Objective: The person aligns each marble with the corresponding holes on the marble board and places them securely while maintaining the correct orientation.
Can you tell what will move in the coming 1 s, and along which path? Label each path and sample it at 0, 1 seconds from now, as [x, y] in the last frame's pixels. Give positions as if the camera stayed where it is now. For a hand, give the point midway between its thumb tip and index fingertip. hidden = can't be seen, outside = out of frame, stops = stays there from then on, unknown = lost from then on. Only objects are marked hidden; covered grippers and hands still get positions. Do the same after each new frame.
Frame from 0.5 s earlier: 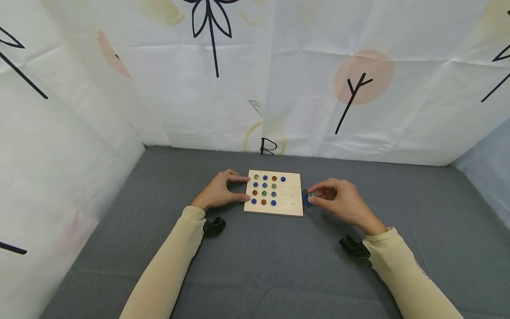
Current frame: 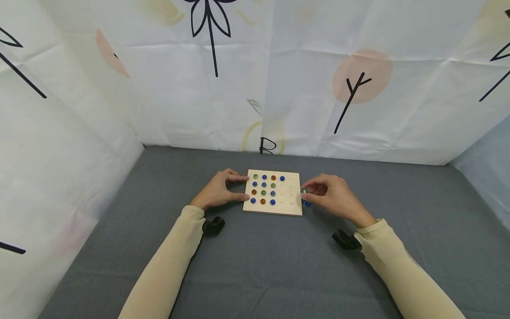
green glass marble: [304, 191] [283, 184]
right hand: [303, 194] [282, 186]

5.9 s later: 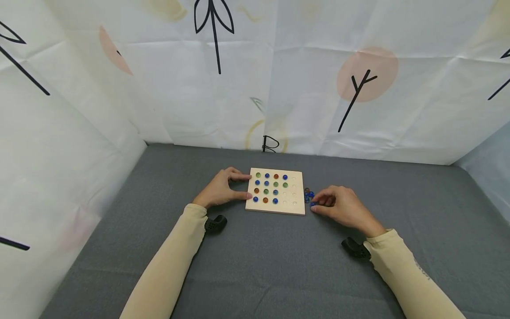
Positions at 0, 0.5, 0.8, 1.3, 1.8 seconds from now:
blue glass marble: [313, 204] [317, 200] [316, 198] [308, 200] [294, 195]
right hand: [313, 207] [317, 204] [317, 201] [308, 203] [294, 197]

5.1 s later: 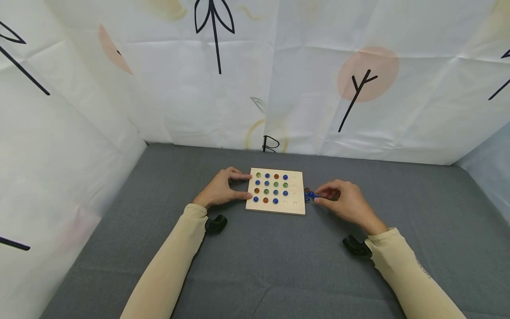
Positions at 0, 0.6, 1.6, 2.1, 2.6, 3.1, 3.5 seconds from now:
blue glass marble: [316, 196] [315, 198] [315, 200] [311, 200] [304, 204] [298, 204] [290, 201]
right hand: [316, 199] [315, 202] [315, 203] [312, 203] [304, 207] [298, 207] [290, 204]

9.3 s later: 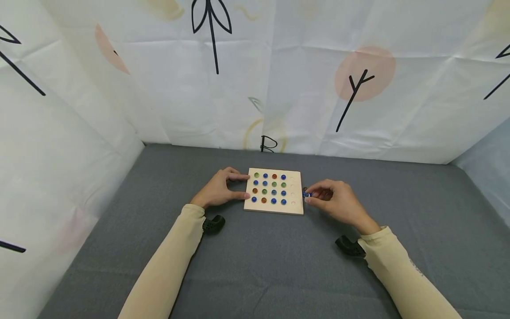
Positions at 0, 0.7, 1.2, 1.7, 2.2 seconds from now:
light blue glass marble: [308, 195] [304, 187] [299, 179] [294, 176] [293, 177]
right hand: [307, 198] [303, 189] [299, 181] [295, 178] [293, 178]

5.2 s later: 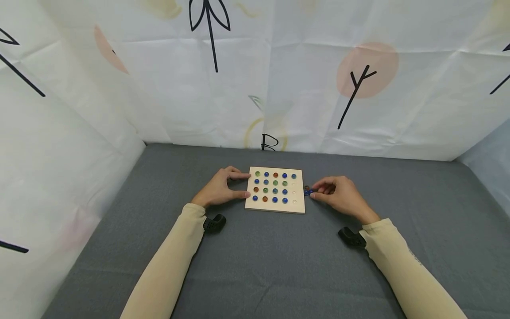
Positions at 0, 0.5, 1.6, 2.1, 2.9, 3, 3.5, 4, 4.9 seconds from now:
dark blue glass marble: [311, 192] [312, 191] [312, 193] [311, 193] [313, 192] [313, 191] [311, 189] [304, 186] [295, 181]
right hand: [312, 194] [312, 195] [312, 197] [311, 197] [312, 195] [312, 194] [311, 192] [303, 189] [295, 184]

